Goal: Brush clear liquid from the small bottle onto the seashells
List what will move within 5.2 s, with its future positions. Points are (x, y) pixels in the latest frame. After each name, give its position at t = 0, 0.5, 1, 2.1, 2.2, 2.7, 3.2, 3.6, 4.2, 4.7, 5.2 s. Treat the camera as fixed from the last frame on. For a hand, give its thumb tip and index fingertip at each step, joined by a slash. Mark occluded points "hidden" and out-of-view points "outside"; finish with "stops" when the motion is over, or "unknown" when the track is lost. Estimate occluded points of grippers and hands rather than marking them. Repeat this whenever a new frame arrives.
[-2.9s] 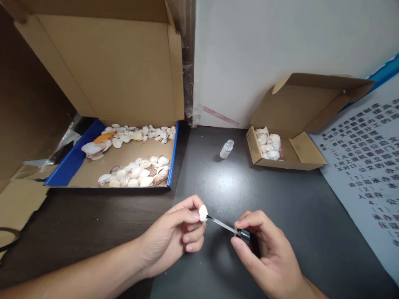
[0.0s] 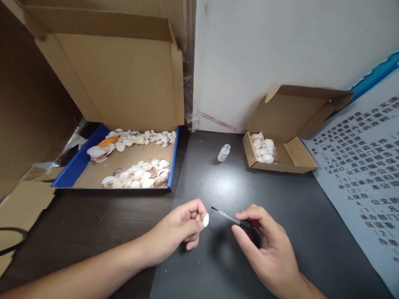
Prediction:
black bottle cap with brush: (232, 218) (231, 219) (230, 220) (231, 225) (229, 225) (229, 227) (235, 223) (233, 230) (235, 233) (234, 233) (230, 230)
left hand: (210, 223)/(202, 224) (211, 222)/(202, 223) (211, 226)/(203, 223) (211, 228)/(204, 224) (211, 228)/(204, 225) (211, 230)/(204, 224) stops
right hand: (235, 230)/(236, 227) (233, 232)/(234, 229) (234, 225)/(235, 223) (235, 232)/(236, 229) (234, 232)/(235, 226) (234, 231)/(240, 230) (235, 227)/(242, 228) (233, 235)/(240, 234) (235, 237)/(243, 236) (236, 239)/(242, 237) (232, 236)/(239, 232)

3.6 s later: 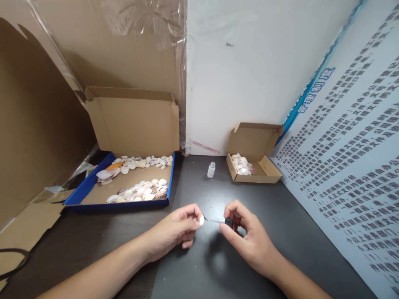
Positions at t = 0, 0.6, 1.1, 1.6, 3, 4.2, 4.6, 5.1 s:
small white seashell: (201, 220) (202, 219) (202, 220) (202, 221) (201, 220) (200, 220) (200, 216) (202, 204)
black bottle cap with brush: (220, 222) (222, 223) (220, 223) (218, 223) (218, 222) (220, 221) (216, 223) (215, 209)
left hand: (205, 225)/(199, 223) (205, 224)/(199, 224) (204, 224)/(199, 223) (205, 226)/(200, 224) (205, 224)/(199, 224) (205, 222)/(197, 225) (203, 218)/(197, 222) (202, 207)/(199, 207)
right hand: (220, 225)/(226, 225) (222, 225)/(228, 225) (222, 225)/(227, 225) (220, 226)/(225, 224) (220, 224)/(225, 223) (221, 230)/(224, 229) (218, 227)/(221, 226) (218, 213)/(222, 213)

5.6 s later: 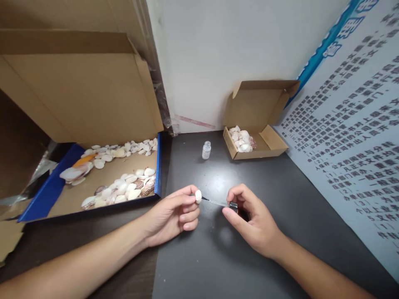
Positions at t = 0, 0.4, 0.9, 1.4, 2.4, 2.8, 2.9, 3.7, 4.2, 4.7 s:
small white seashell: (198, 196) (198, 198) (194, 196) (191, 192) (189, 191) (190, 192) (191, 193) (192, 193) (194, 196) (194, 197)
black bottle cap with brush: (221, 203) (218, 212) (217, 204) (209, 206) (206, 205) (212, 202) (208, 209) (214, 204) (215, 208) (214, 203)
left hand: (198, 199)/(195, 202) (197, 202)/(195, 203) (194, 198)/(191, 201) (192, 195)/(188, 196) (190, 192)/(186, 196) (191, 193)/(186, 197) (191, 194)/(187, 197) (192, 197)/(188, 198) (193, 201)/(191, 200) (194, 201)/(191, 202)
right hand: (224, 209)/(230, 206) (223, 218)/(230, 214) (222, 201)/(224, 203) (209, 217)/(216, 214) (207, 218)/(212, 209) (213, 212)/(220, 210) (211, 218)/(218, 213) (216, 213)/(223, 208) (218, 215)/(231, 217) (218, 212)/(228, 216)

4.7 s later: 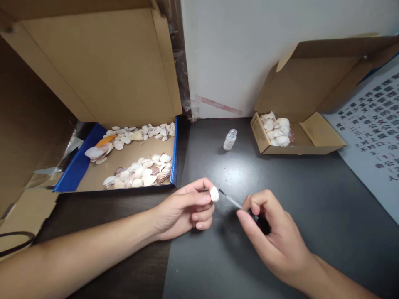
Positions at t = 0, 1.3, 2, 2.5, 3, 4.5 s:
small white seashell: (214, 194) (216, 197) (216, 197) (216, 199) (218, 205) (223, 212)
black bottle cap with brush: (237, 204) (239, 207) (242, 222) (239, 218) (242, 204) (244, 222)
left hand: (214, 199)/(211, 200) (216, 201)/(213, 202) (217, 201)/(212, 203) (216, 202)/(214, 204) (222, 207)/(215, 210) (225, 215)/(216, 216)
right hand: (242, 215)/(256, 224) (242, 220)/(257, 228) (244, 232)/(262, 240) (243, 224)/(259, 229) (249, 212)/(257, 219) (249, 224)/(256, 227)

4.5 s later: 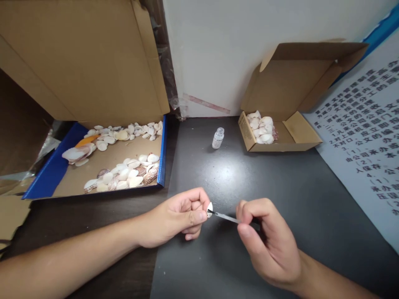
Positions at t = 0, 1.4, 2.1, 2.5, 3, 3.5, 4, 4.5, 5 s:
black bottle cap with brush: (229, 218) (229, 220) (224, 218) (226, 209) (226, 217) (228, 221) (231, 217) (230, 218) (228, 225)
left hand: (211, 212)/(203, 214) (211, 215)/(205, 216) (212, 215)/(205, 216) (212, 215)/(204, 216) (211, 216)/(203, 216) (212, 221)/(205, 220) stops
right hand: (235, 219)/(240, 223) (235, 226)/(237, 229) (237, 237)/(234, 249) (243, 228)/(230, 232) (243, 232)/(231, 239) (246, 245)/(231, 248) (250, 245)/(233, 244) (249, 245)/(236, 246) (252, 248)/(235, 251)

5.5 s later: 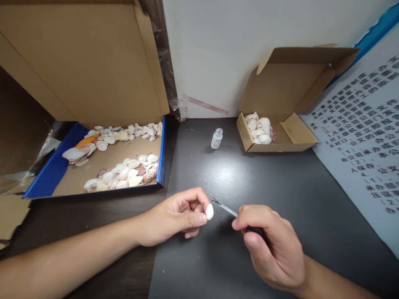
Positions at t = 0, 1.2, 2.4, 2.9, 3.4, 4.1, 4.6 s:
black bottle cap with brush: (231, 212) (228, 221) (223, 219) (225, 210) (225, 211) (225, 204) (225, 211)
left hand: (211, 218)/(204, 217) (212, 217)/(204, 217) (205, 210)/(198, 213) (203, 216)/(198, 213) (205, 214)/(199, 211) stops
right hand: (250, 236)/(235, 235) (250, 247)/(234, 245) (237, 232)/(229, 243) (232, 225)/(227, 233) (230, 217)/(223, 209) (230, 205)/(230, 204) (234, 212)/(226, 212)

